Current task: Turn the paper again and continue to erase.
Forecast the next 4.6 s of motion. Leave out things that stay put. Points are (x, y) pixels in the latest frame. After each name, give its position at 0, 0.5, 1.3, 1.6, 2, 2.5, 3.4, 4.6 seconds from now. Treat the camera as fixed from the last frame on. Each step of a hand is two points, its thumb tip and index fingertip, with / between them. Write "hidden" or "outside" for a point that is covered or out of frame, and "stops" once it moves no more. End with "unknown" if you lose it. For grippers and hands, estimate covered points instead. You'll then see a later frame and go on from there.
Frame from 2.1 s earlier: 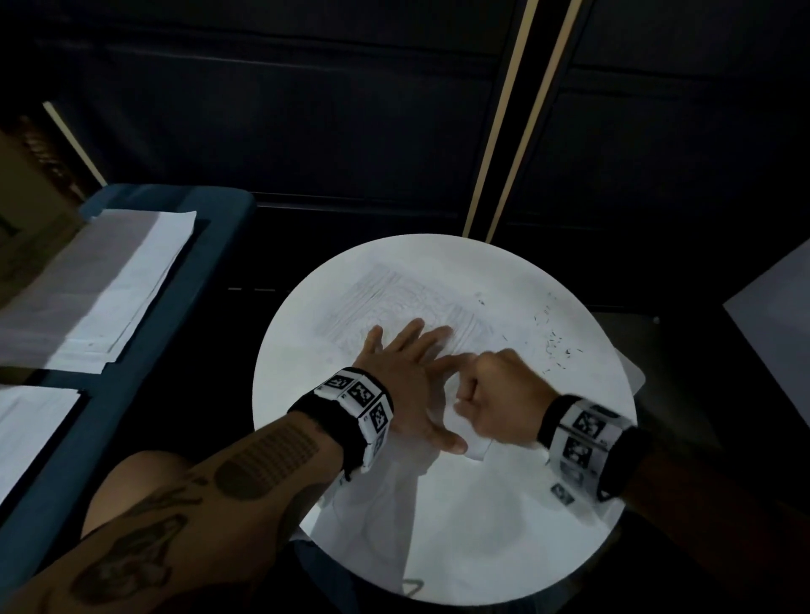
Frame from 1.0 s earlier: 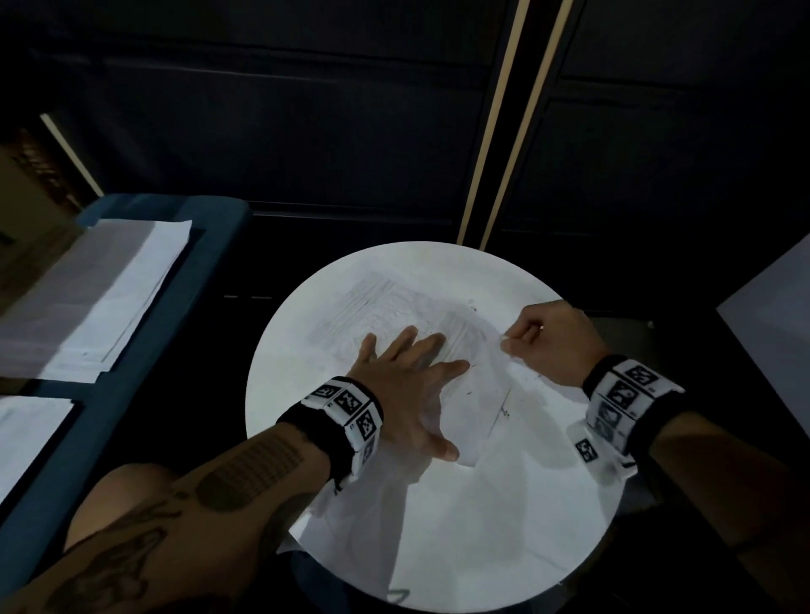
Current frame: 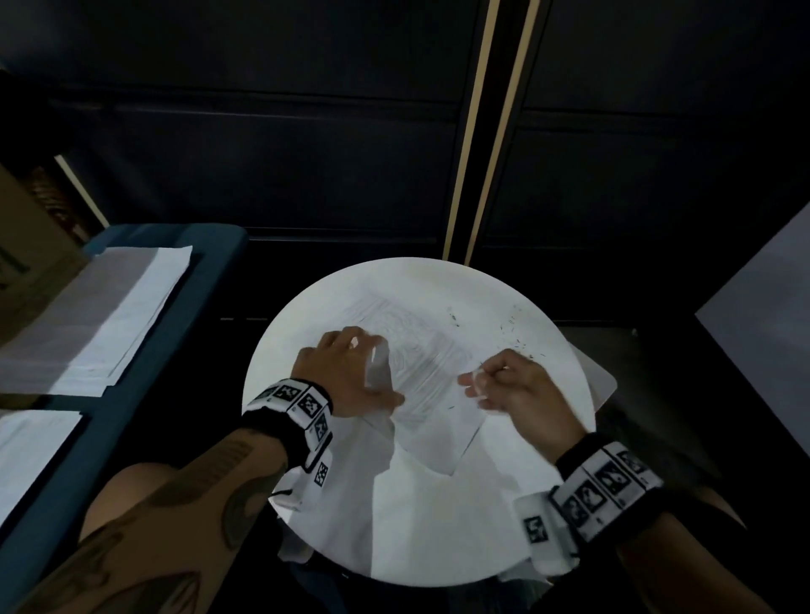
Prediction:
small white eraser: (478, 380) (513, 339) (488, 343) (460, 374) (448, 408) hidden hidden hidden
left hand: (403, 398)/(380, 336) (410, 414)/(380, 345) (411, 418)/(376, 346) (416, 421)/(380, 354) (443, 465)/(431, 377) (439, 468)/(436, 372) (440, 467)/(435, 372) (439, 474)/(433, 375)
right hand: (478, 376)/(484, 382) (509, 346)/(516, 344) (485, 349)/(488, 345) (466, 375)/(469, 374) (451, 413)/(452, 412) (423, 445)/(442, 450) (426, 434)/(441, 437) (424, 446)/(428, 447)

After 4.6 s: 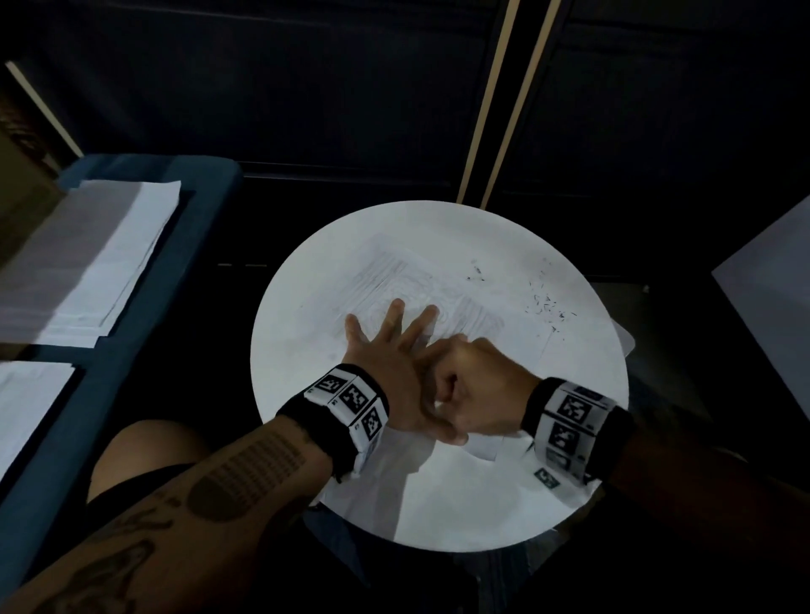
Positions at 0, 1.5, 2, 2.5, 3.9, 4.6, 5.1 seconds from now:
right hand: (451, 410)/(456, 412) (473, 406)/(472, 415) (456, 420)/(451, 423) (485, 370)/(496, 382) (457, 397)/(465, 400) (465, 369)/(473, 368) (500, 348)/(506, 349)

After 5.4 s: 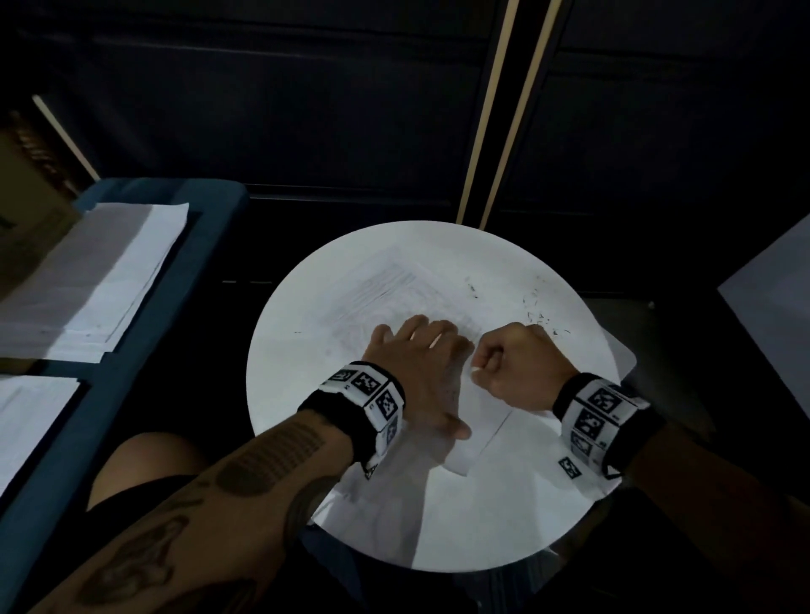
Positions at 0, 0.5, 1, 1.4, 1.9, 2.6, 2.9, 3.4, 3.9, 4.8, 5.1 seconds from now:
left hand: (474, 432)/(472, 340) (469, 434)/(469, 332) (470, 435)/(469, 333) (469, 433)/(468, 336) (469, 434)/(469, 334) (484, 421)/(476, 334) stops
right hand: (478, 376)/(482, 379) (467, 389)/(468, 389) (471, 371)/(481, 378) (464, 384)/(465, 389) (469, 372)/(478, 375) (484, 369)/(493, 372) (482, 359)/(493, 358) (475, 377)/(488, 383) (481, 353)/(493, 357) (479, 363)/(491, 370) (473, 369)/(482, 374)

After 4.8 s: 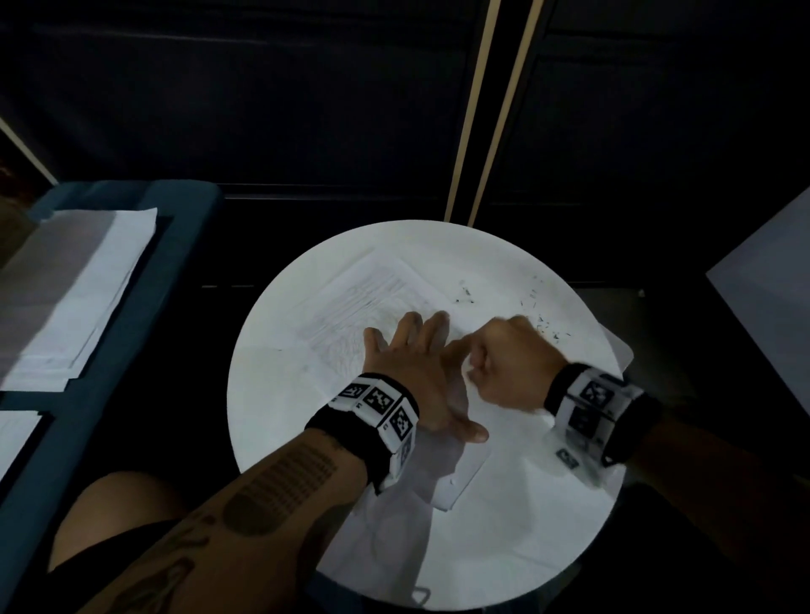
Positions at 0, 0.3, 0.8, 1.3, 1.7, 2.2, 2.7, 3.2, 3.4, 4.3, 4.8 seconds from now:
small white eraser: hidden hidden hidden hidden hidden (509, 330) (532, 353) (493, 352) (483, 356) (513, 322) (540, 342)
left hand: (486, 436)/(475, 335) (487, 435)/(472, 337) (487, 437)/(476, 334) (486, 436)/(474, 334) (487, 436)/(475, 333) (488, 435)/(476, 333) (503, 402)/(471, 337) (509, 435)/(475, 323) (509, 436)/(474, 323) (512, 440)/(472, 332) (565, 368)/(526, 349)
right hand: (479, 376)/(493, 384) (473, 384)/(483, 388) (487, 349)/(501, 351) (476, 382)/(487, 391) (489, 353)/(503, 355) (508, 335)/(516, 343) (532, 360)/(534, 366) (494, 354)/(504, 352) (488, 359)/(497, 364) (513, 327)/(521, 338) (547, 342)/(536, 336)

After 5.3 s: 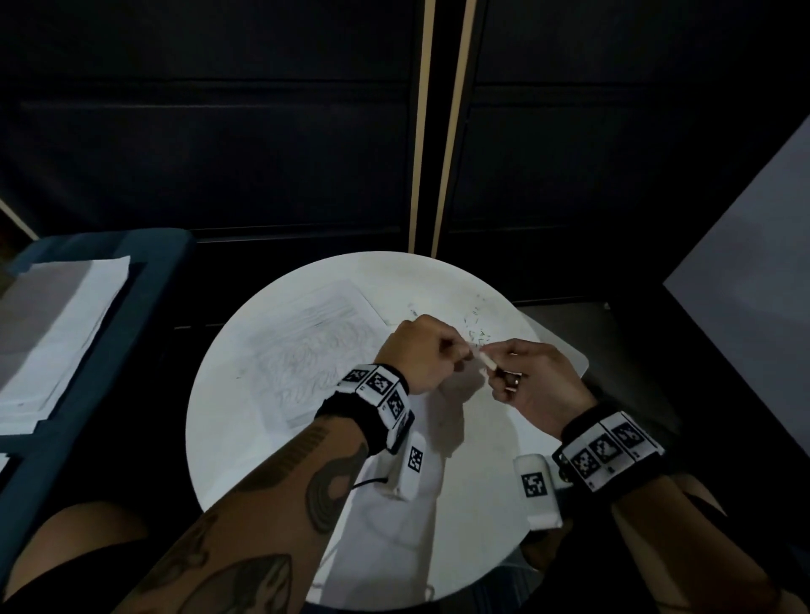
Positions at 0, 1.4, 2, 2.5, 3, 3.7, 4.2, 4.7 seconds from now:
pencil-marked paper sheet: (361, 371) (333, 377) (340, 371) (340, 371) (340, 371) (326, 379) (309, 386) (310, 400)
small white eraser: (486, 361) (414, 347) (361, 394) (371, 379) (402, 362) (457, 332) (395, 342) (469, 340)
left hand: (462, 349)/(467, 361) (347, 467)/(314, 354) (369, 449)/(317, 346) (370, 450)/(317, 347) (370, 450)/(318, 347) (344, 469)/(301, 354) (308, 489)/(296, 359) (329, 447)/(284, 361)
right hand: (492, 361)/(483, 360) (409, 359)/(417, 352) (360, 406)/(362, 395) (370, 385)/(372, 377) (402, 371)/(404, 366) (453, 339)/(458, 336) (391, 352)/(396, 346) (467, 349)/(470, 346)

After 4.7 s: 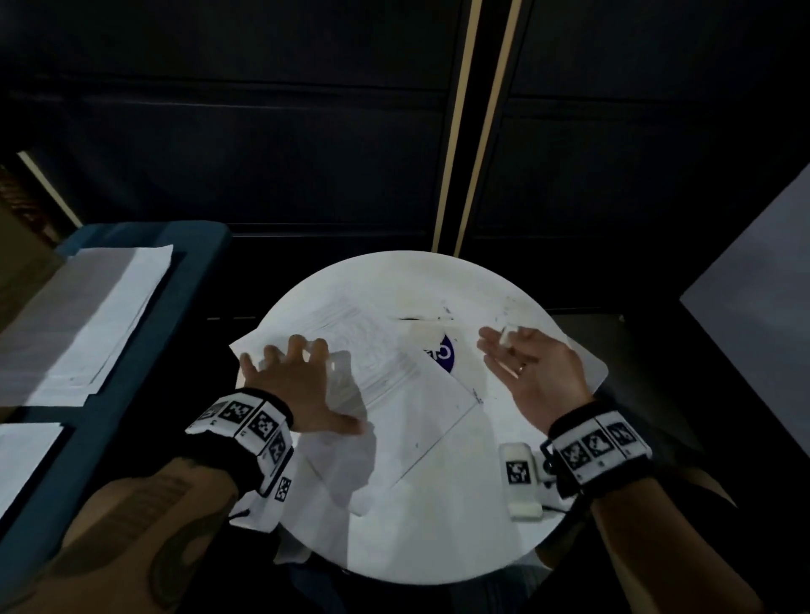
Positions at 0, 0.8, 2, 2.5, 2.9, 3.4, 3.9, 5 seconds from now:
pencil-marked paper sheet: (351, 386) (336, 398) (329, 400) (329, 398) (328, 398) (316, 397) (288, 401) (378, 396)
small white eraser: (508, 335) (511, 334) (423, 350) (458, 323) (436, 321) (472, 323) (464, 335) (517, 322)
left hand: (371, 430)/(325, 349) (309, 454)/(333, 347) (289, 459)/(328, 349) (291, 459)/(327, 347) (290, 460)/(332, 346) (279, 460)/(315, 344) (244, 464)/(289, 349) (377, 450)/(412, 358)
right hand: (505, 344)/(509, 341) (510, 342)/(510, 335) (417, 360)/(423, 351) (457, 330)/(456, 320) (428, 336)/(434, 329) (469, 331)/(467, 323) (461, 343)/(456, 332) (515, 327)/(516, 323)

